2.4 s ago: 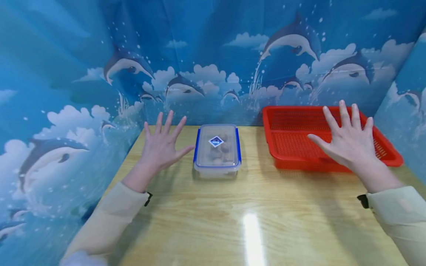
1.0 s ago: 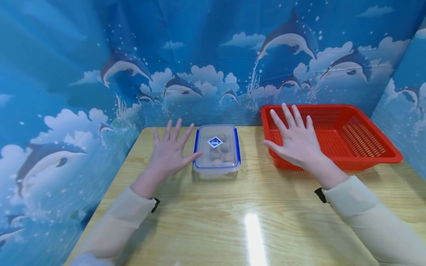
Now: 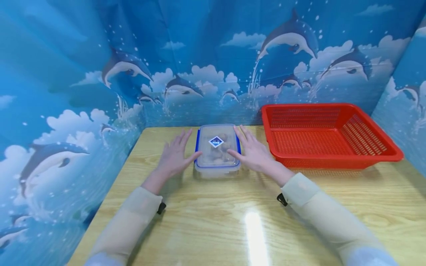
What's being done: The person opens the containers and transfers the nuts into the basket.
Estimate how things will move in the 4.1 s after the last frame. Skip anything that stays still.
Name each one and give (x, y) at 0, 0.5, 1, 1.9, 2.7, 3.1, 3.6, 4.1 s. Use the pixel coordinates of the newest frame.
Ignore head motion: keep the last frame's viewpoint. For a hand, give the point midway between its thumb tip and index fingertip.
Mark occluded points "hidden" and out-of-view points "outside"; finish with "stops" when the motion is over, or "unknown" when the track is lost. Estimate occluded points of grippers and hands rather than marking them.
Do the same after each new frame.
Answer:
right hand: (231, 137) (237, 137) (237, 141) stops

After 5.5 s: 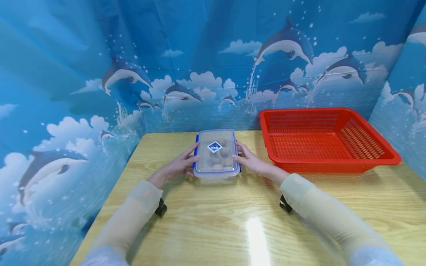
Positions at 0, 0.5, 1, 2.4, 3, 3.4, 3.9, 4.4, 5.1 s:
clear plastic lid with blue seal: (216, 151) (216, 151) (216, 151) (216, 151) (216, 152) (216, 151) (216, 147) (216, 144) (214, 130)
left hand: (197, 149) (197, 149) (197, 149) (196, 150) (197, 150) (197, 149) (196, 147) (194, 145) (191, 135)
right hand: (234, 148) (235, 149) (235, 148) (235, 149) (235, 149) (235, 149) (235, 146) (236, 144) (236, 131)

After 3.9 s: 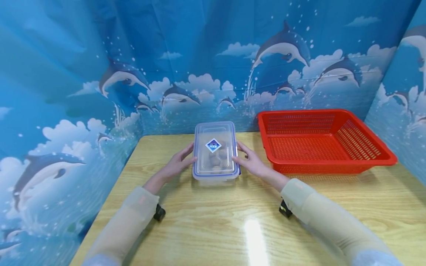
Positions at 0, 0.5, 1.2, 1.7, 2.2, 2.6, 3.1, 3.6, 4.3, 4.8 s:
clear plastic lid with blue seal: (215, 149) (215, 146) (213, 132) (212, 127) (212, 130) (212, 132) (210, 136) (210, 140) (203, 143) (181, 152)
left hand: (194, 149) (193, 147) (190, 137) (190, 134) (188, 135) (188, 134) (183, 132) (183, 137) (178, 144) (158, 153)
right hand: (234, 148) (235, 145) (234, 133) (235, 130) (235, 129) (235, 130) (236, 130) (235, 133) (225, 142) (201, 151)

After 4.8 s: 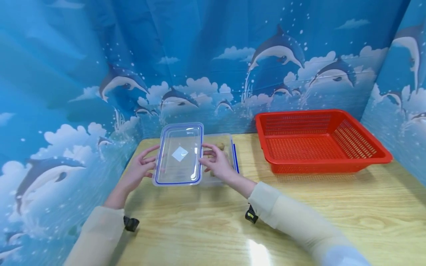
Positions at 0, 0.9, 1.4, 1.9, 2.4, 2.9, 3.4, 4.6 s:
clear plastic lid with blue seal: (180, 154) (155, 168) (152, 176) (153, 181) (154, 184) (153, 185) (161, 186) (161, 186)
left hand: (157, 155) (133, 168) (132, 176) (134, 181) (136, 185) (134, 186) (133, 179) (172, 142)
right hand: (200, 152) (172, 167) (169, 173) (170, 179) (172, 182) (172, 182) (165, 183) (218, 141)

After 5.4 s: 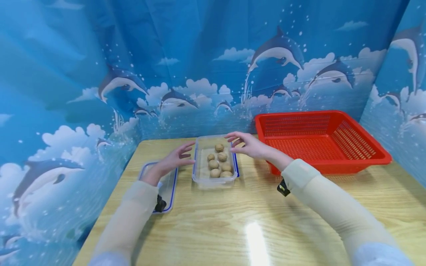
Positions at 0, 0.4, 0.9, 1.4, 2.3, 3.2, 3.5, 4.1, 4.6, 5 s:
round tan walnut: (215, 173) (215, 173) (215, 173) (215, 173) (214, 173) (214, 162) (224, 155) (251, 143) (270, 141) (279, 143)
right hand: (227, 144) (219, 153) (215, 163) (211, 170) (211, 173) (214, 162) (222, 155) (249, 144) (269, 142) (277, 144)

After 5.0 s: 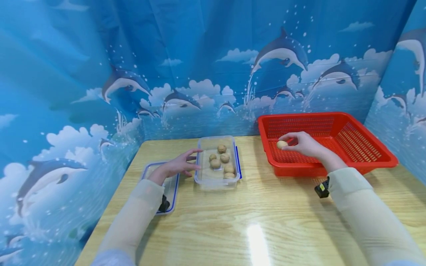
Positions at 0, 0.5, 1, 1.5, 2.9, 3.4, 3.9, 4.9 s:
round tan walnut: (282, 145) (283, 153) (281, 156) stops
right hand: (280, 146) (281, 153) (280, 158) (280, 156) (241, 149) (228, 160) (225, 168) (222, 175)

